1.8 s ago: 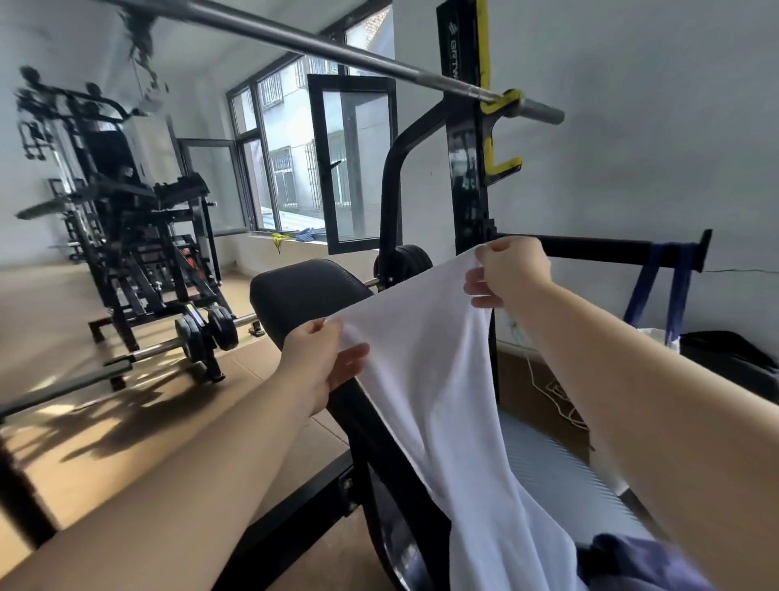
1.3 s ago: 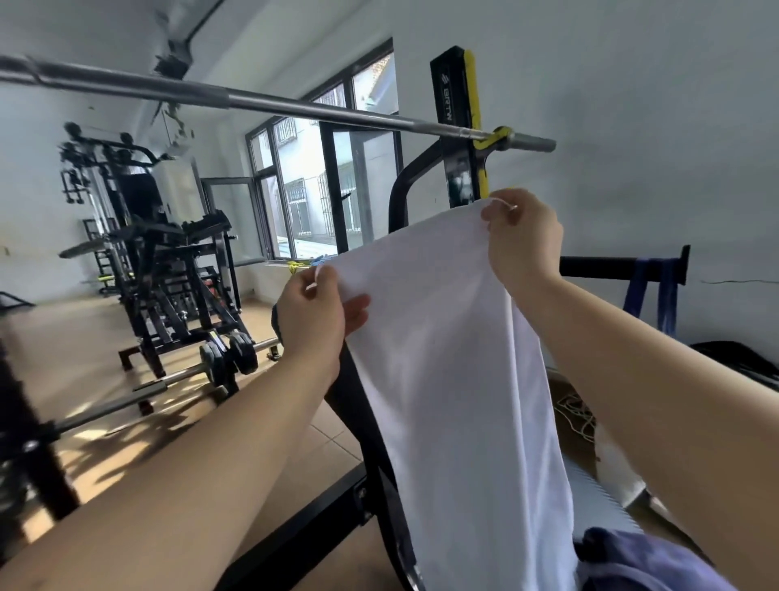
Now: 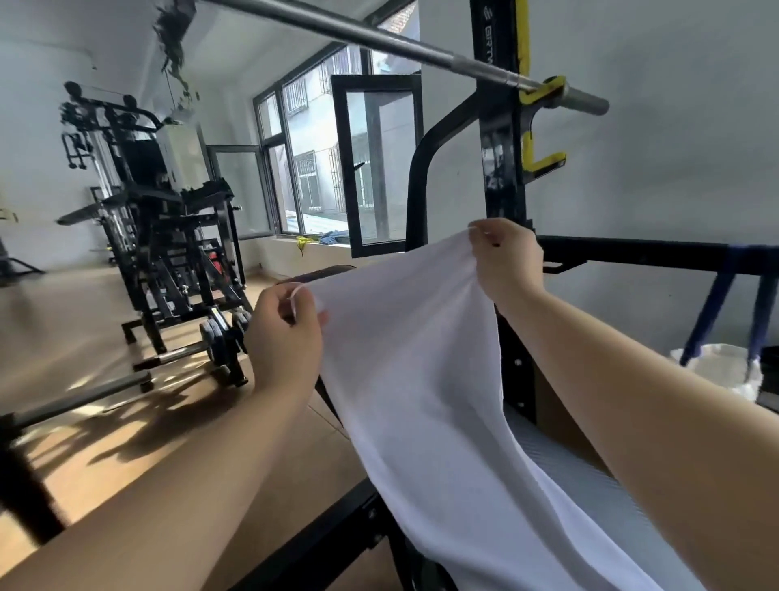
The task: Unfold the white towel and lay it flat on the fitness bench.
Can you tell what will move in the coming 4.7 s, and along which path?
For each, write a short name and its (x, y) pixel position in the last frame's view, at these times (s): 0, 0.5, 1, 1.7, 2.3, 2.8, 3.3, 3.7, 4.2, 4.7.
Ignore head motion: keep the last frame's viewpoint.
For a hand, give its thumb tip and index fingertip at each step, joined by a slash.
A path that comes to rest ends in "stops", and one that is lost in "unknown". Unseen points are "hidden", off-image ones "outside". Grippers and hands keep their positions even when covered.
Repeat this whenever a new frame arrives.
white towel: (438, 420) (418, 428) (414, 426) (446, 441) (446, 441) (429, 430) (430, 428) (426, 426) (429, 423) (416, 390)
left hand: (298, 285)/(307, 286) (286, 317)/(288, 317) (313, 338)/(325, 327) (338, 345)/(330, 315) (447, 445)/(446, 399) (493, 571)/(493, 549) outside outside outside (439, 452)/(465, 453)
right hand: (480, 227)/(470, 220) (399, 288)/(400, 274) (377, 308)/(390, 295) (397, 319)/(416, 293) (501, 418)/(508, 387) (585, 527)/(565, 478) (664, 549)/(643, 517) (674, 537)/(658, 502) (689, 527)/(662, 516) (634, 438)/(588, 405)

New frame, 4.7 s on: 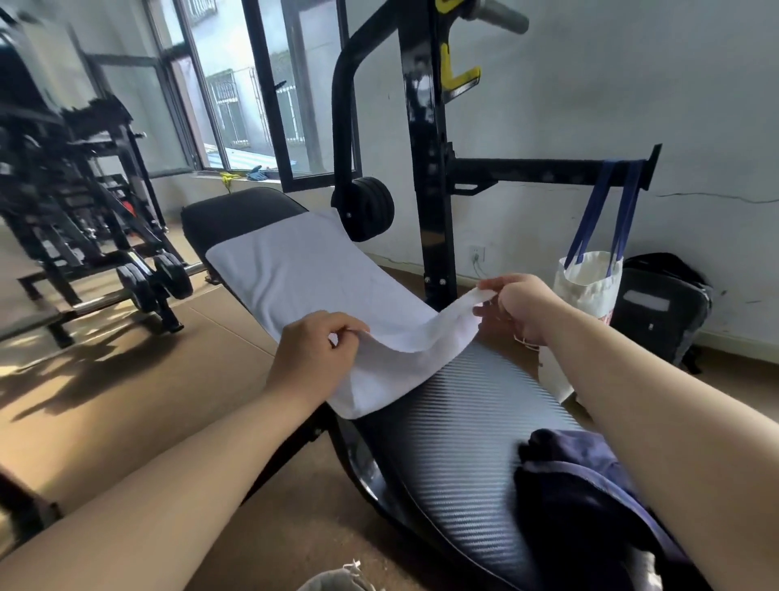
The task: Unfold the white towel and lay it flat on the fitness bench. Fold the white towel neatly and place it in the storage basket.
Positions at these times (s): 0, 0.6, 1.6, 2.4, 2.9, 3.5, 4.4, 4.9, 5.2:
white towel: (341, 299) (336, 304) (332, 312) (303, 262) (291, 355) (278, 418) (245, 509) (272, 537) (276, 536)
left hand: (347, 329)/(369, 327) (240, 265)/(248, 279) (222, 233)/(225, 253) (132, 177)/(140, 187) (26, 259)/(38, 269) (65, 404)/(72, 392) (86, 520)/(91, 518) (202, 498)/(203, 492) (224, 493)/(226, 484)
right hand: (508, 310)/(477, 290) (399, 222)/(395, 222) (327, 211)/(325, 217) (358, 128)/(354, 137) (364, 195)/(359, 204) (322, 320)/(323, 321) (286, 419)/(289, 429) (247, 462)/(251, 472) (238, 482)/(244, 484)

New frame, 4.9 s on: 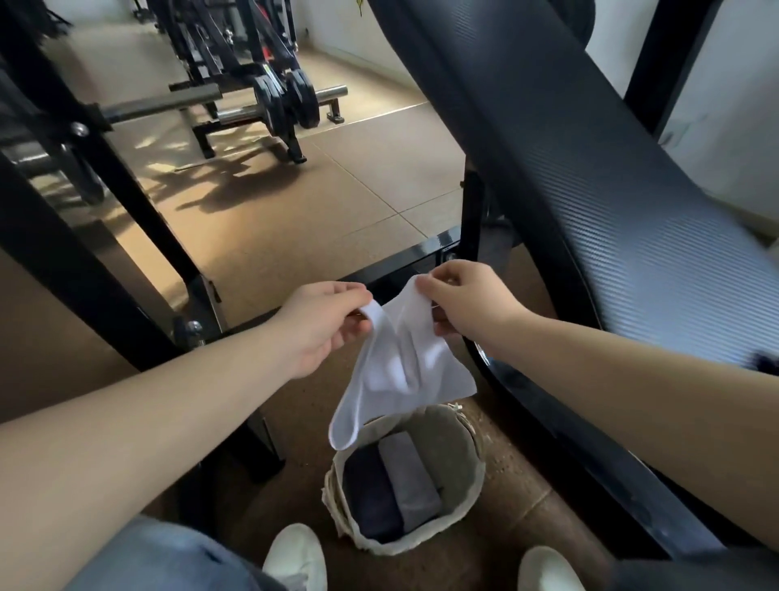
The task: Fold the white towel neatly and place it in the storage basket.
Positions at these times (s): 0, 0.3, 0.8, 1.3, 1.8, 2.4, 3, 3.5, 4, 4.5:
white towel: (399, 359) (405, 360) (405, 364) (401, 372) (408, 375) (395, 381) (403, 358) (398, 361) (412, 355) (404, 346)
left hand: (369, 296)/(368, 292) (392, 298)/(393, 291) (398, 303)/(389, 288) (386, 295)/(390, 286) (352, 313)/(354, 312) (342, 326)/(346, 323) (350, 321)/(364, 327) (360, 338)/(353, 317) (360, 322)/(382, 313) (367, 332)/(377, 299)
right hand: (420, 274)/(420, 287) (410, 291)/(415, 295) (396, 297)/(395, 304) (393, 309)/(403, 313) (426, 309)/(419, 308) (429, 322)/(425, 324) (438, 297)/(438, 300) (435, 333)/(442, 298) (444, 311)/(431, 303) (430, 334)/(422, 289)

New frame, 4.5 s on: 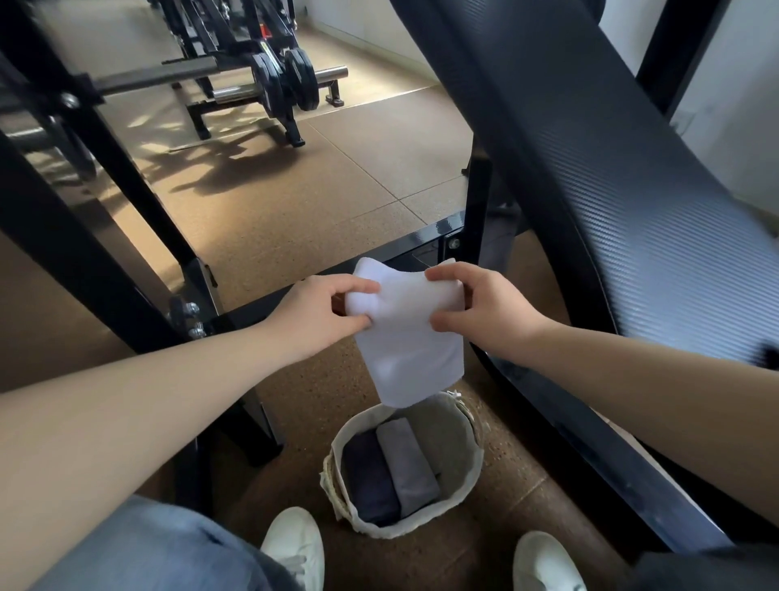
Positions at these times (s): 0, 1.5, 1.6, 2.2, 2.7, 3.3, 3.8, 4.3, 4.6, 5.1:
white towel: (408, 331) (405, 339) (404, 342) (406, 328) (408, 326) (409, 316) (411, 315) (409, 314) (416, 331) (407, 338)
left hand: (370, 317)/(381, 283) (360, 264)/(345, 263) (355, 262)/(350, 267) (377, 317)/(378, 273) (371, 311)/(376, 281) (375, 282)/(371, 268) (375, 285)/(381, 274) (362, 317)/(378, 289) (374, 316)/(391, 305) (385, 355)/(397, 315)
right hand: (435, 319)/(427, 273) (449, 269)/(448, 255) (448, 265)/(442, 271) (431, 323)/(426, 275) (443, 312)/(430, 283) (444, 294)/(442, 278) (445, 272)/(446, 253) (448, 323)/(429, 276) (448, 323)/(434, 287) (424, 326)/(423, 298)

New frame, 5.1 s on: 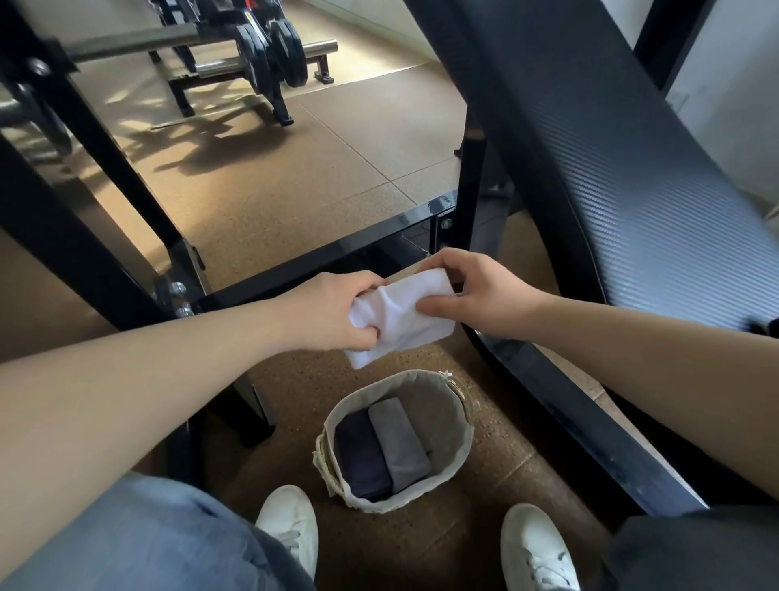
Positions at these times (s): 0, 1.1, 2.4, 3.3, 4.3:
white towel: (399, 314) (423, 319) (417, 399) (420, 418) (420, 421)
left hand: (376, 332)/(388, 292) (358, 298)/(402, 269) (399, 453)/(405, 424) (398, 463)/(406, 426) (399, 464)/(402, 417)
right hand: (416, 302)/(415, 274) (429, 305)/(397, 315) (429, 416)/(425, 382) (421, 421)/(422, 379) (419, 432)/(410, 394)

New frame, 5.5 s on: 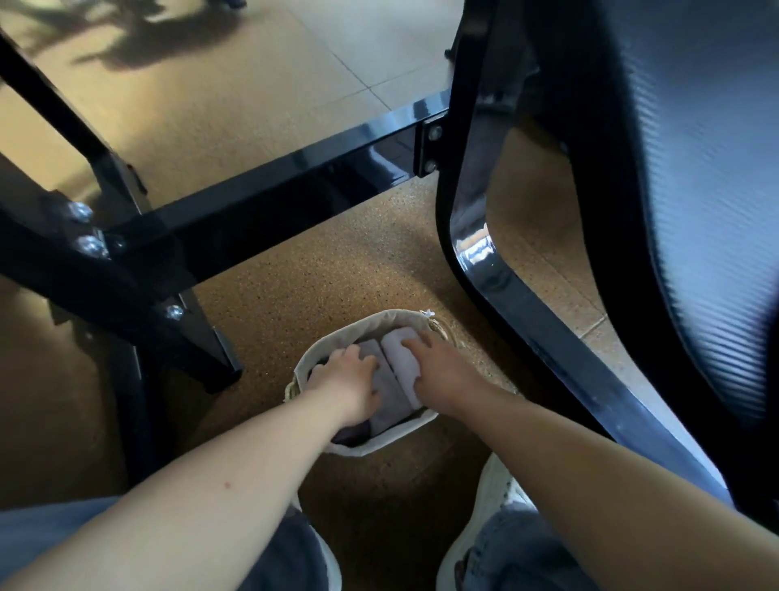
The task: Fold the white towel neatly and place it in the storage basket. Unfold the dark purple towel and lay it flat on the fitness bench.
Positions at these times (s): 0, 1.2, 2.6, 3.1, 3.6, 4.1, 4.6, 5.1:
white towel: (402, 359) (450, 389) stops
left hand: (382, 385)/(374, 360) (730, 233)/(749, 186) outside outside outside (763, 206)/(733, 188) outside outside
right hand: (412, 380)/(402, 334) outside outside outside outside outside outside outside

